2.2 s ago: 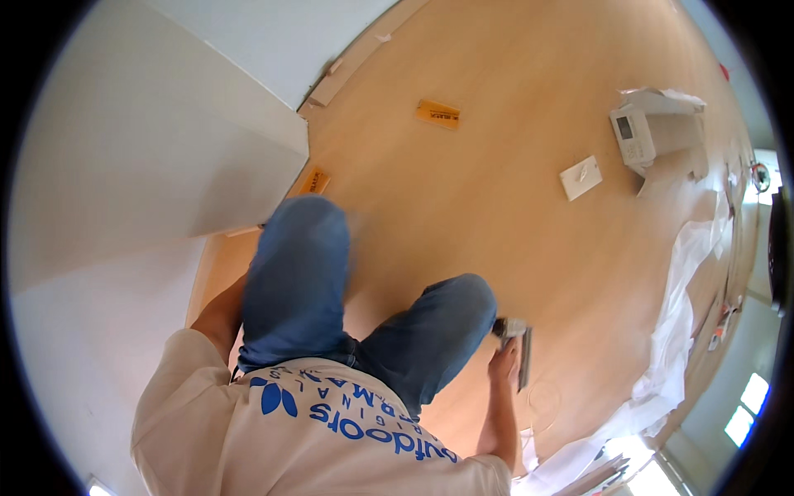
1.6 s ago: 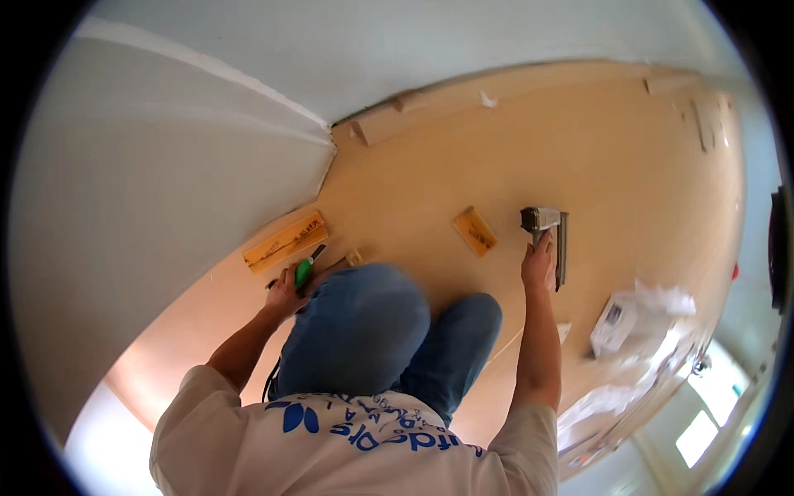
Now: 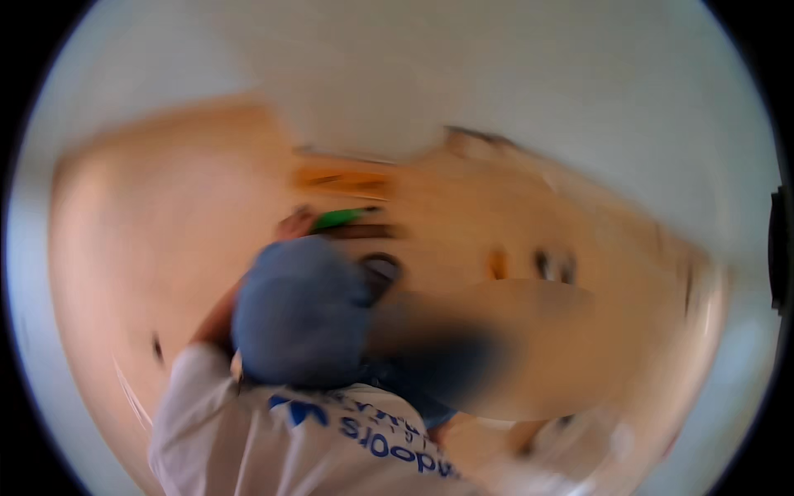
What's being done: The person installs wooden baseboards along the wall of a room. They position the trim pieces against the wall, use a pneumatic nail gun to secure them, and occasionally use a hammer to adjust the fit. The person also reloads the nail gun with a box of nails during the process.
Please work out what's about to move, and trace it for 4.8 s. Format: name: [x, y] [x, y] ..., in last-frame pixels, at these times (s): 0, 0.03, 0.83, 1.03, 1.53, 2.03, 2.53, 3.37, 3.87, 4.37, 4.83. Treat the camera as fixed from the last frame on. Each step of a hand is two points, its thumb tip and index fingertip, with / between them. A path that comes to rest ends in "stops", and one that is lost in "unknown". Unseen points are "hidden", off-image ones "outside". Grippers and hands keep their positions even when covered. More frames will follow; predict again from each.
thin yellowish air hose: hidden hidden [414, 396] [440, 442] [446, 478] [360, 445] [433, 463] [453, 451] [472, 465] [427, 356] [446, 451]
left hand: [307, 241]/[304, 219] [306, 244]/[303, 219] [567, 362]/[579, 369] [549, 419]/[556, 432] [476, 445]/[483, 432] [560, 363]/[575, 367] [454, 459]/[457, 443] [626, 323]/[627, 314] [468, 456]/[485, 454] unknown
right hand: [442, 408]/[458, 404] [435, 419]/[452, 417] [403, 388]/[406, 391] [432, 428]/[430, 426] [407, 463]/[409, 462] [357, 450]/[348, 449] [407, 450]/[408, 451] [316, 492]/[310, 491] [454, 454]/[458, 450] outside [389, 451]/[378, 450]

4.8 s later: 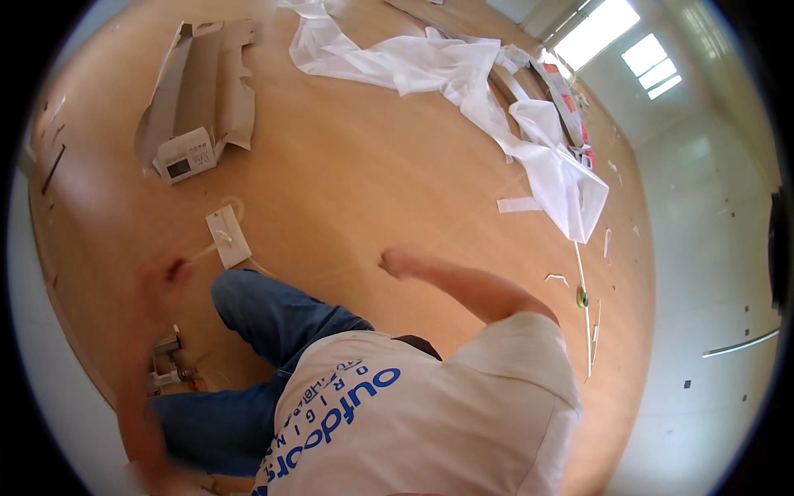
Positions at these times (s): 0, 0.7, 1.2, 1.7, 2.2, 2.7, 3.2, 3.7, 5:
thin yellowish air hose: [298, 275] [287, 305] [227, 272] [256, 223] [173, 340] [189, 398] stops
left hand: [178, 269]/[172, 269] [93, 300]/[90, 300] [138, 293]/[141, 275] [210, 447]/[203, 445] [317, 470]/[311, 469] outside [299, 491]/outside [301, 482]/outside [314, 485]/[305, 490]
right hand: [378, 267]/[390, 269] [479, 344]/[486, 347] [450, 285]/[451, 287] [421, 267]/[425, 259] [195, 330]/[187, 330] [207, 346]/[208, 347] [207, 341]/[208, 340] [212, 358]/[212, 352] [228, 493]/[219, 492]

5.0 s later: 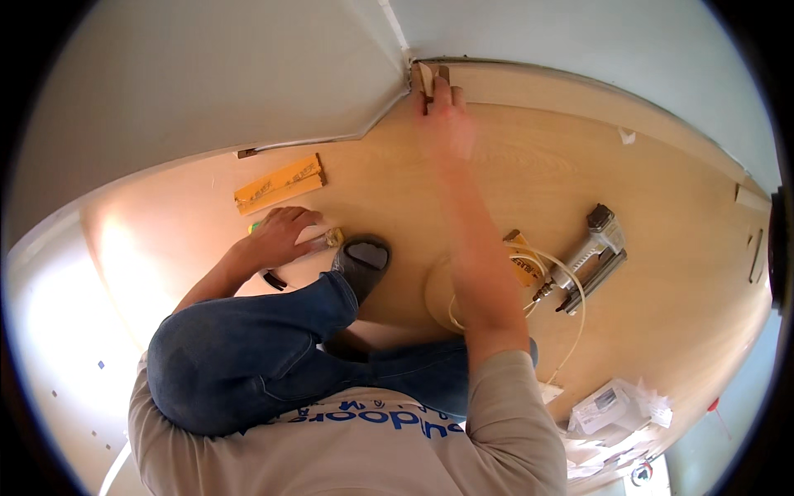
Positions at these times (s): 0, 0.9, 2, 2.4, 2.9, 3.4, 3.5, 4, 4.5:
long wood-grain baseboard with orange backing: [614, 109] [614, 109] [614, 109] [614, 109] [621, 115] [627, 160] [626, 167] [668, 315] [636, 447]
short mitred baseboard piece with orange backing: [426, 82] [372, 182] [475, 286] [483, 261] [450, 334] [448, 364] [449, 373] [493, 431] outside
left hand: [314, 247]/[318, 216] [369, 167]/[379, 156] [435, 236]/[442, 219] [485, 233]/[490, 239] [486, 139]/[485, 110] [446, 160]/[458, 125] [426, 181]/[439, 146] [425, 416]/[490, 353] outside
right hand: [423, 96]/[439, 79] [377, 193]/[383, 173] [474, 287]/[471, 280] [482, 264]/[481, 253] [445, 336]/[452, 337] [439, 364]/[445, 358] [441, 374]/[446, 366] [491, 432]/[500, 420] outside

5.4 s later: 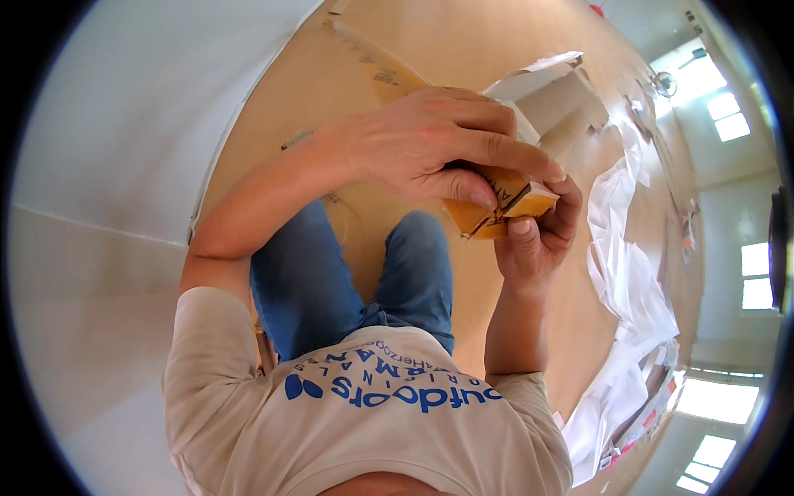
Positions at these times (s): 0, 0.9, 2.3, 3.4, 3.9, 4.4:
silver pneumatic nail gun: [298, 141] [298, 141] [307, 154] [493, 212] [428, 346] [424, 365]
long wood-grain baseboard with orange backing: [403, 89] [418, 84] [94, 145] hidden [326, 160] [357, 195]
short mitred baseboard piece with orange backing: [519, 205] [553, 203] hidden hidden [355, 307] [401, 321]
left hand: [480, 234]/[546, 174] [504, 241]/[592, 186] unknown
right hand: [519, 224]/[552, 173] [554, 216]/[575, 171] [318, 168]/[318, 155] [463, 219]/[473, 211] [410, 360]/[422, 357] [406, 338]/[426, 327]

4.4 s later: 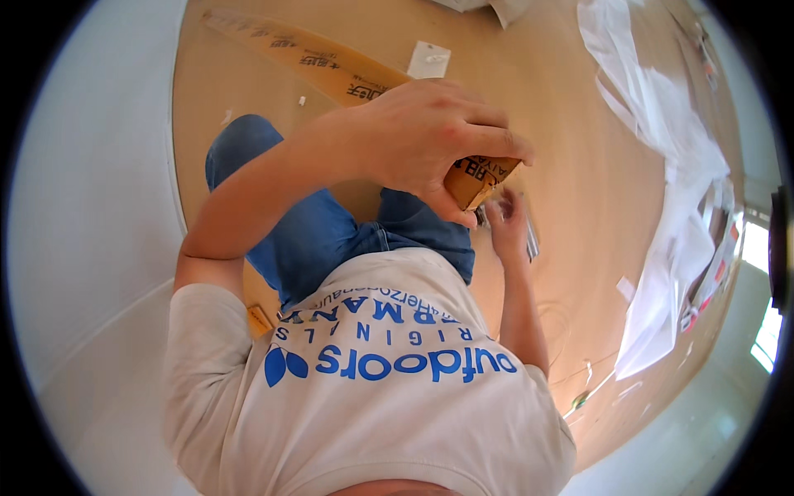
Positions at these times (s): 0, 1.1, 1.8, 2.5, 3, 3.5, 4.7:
silver pneumatic nail gun: [521, 233] [521, 233] [521, 233] [521, 233] [521, 233] [509, 221] [499, 229]
long wood-grain baseboard with orange backing: [341, 71] [385, 90] [385, 80] [379, 79] [382, 78] [352, 85] [356, 81]
short mitred baseboard piece with orange backing: [493, 182] [505, 213] [511, 208] [510, 199] [508, 197] [467, 178] [471, 171]
left hand: [467, 210]/[527, 162] [475, 240]/[538, 195] [480, 241]/[545, 187] [482, 229]/[544, 182] [483, 221]/[537, 177] [455, 199]/[487, 167] [457, 188]/[481, 161]
right hand: [493, 212]/[509, 190] [524, 209]/[510, 173] [533, 205]/[522, 168] [535, 196]/[518, 161] [521, 186]/[527, 172] [500, 230]/[518, 212] [517, 232]/[506, 218]

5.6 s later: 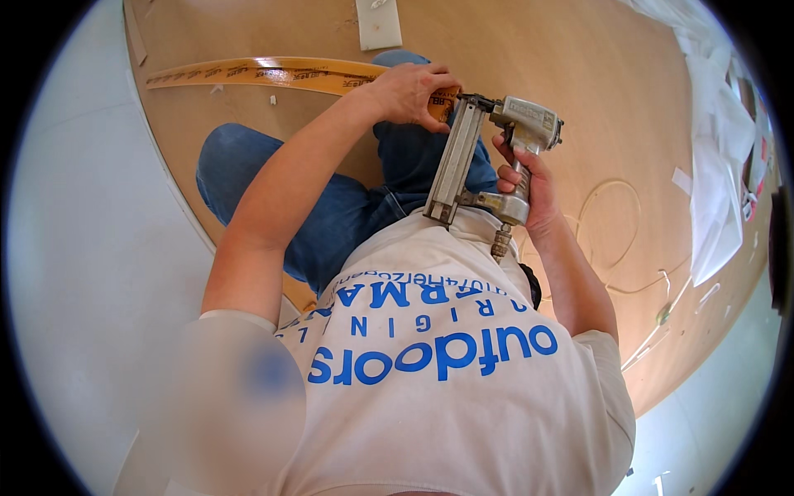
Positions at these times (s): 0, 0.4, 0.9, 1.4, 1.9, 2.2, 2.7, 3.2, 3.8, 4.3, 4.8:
silver pneumatic nail gun: [499, 153] [497, 153] [504, 154] [504, 152] [502, 152] [492, 158] [460, 185] [417, 157] hidden hidden hidden
long wood-grain baseboard with orange backing: [298, 73] [300, 77] [305, 73] [302, 72] [301, 71] [282, 82] [29, 258] [72, 231] [178, 147] [211, 137] [201, 149]
short mitred baseboard piece with orange backing: [449, 104] [446, 104] [450, 101] [451, 102] [451, 100] [430, 106] hidden [97, 210] [237, 151] [246, 207] [245, 232]
left hand: [445, 124]/[455, 89] [443, 127]/[454, 88] [445, 122]/[456, 88] [448, 126]/[460, 88] [446, 125]/[458, 87] [422, 127]/[440, 82] unknown
right hand: [519, 150]/[504, 138] [522, 150]/[506, 140] [522, 151]/[506, 140] [522, 150]/[506, 140] [522, 150]/[506, 141] [534, 152]/[520, 146] [501, 164]/[508, 146] [453, 161]/[464, 131] [241, 213]/[287, 74] [246, 237]/[274, 109] [243, 207]/[291, 111]

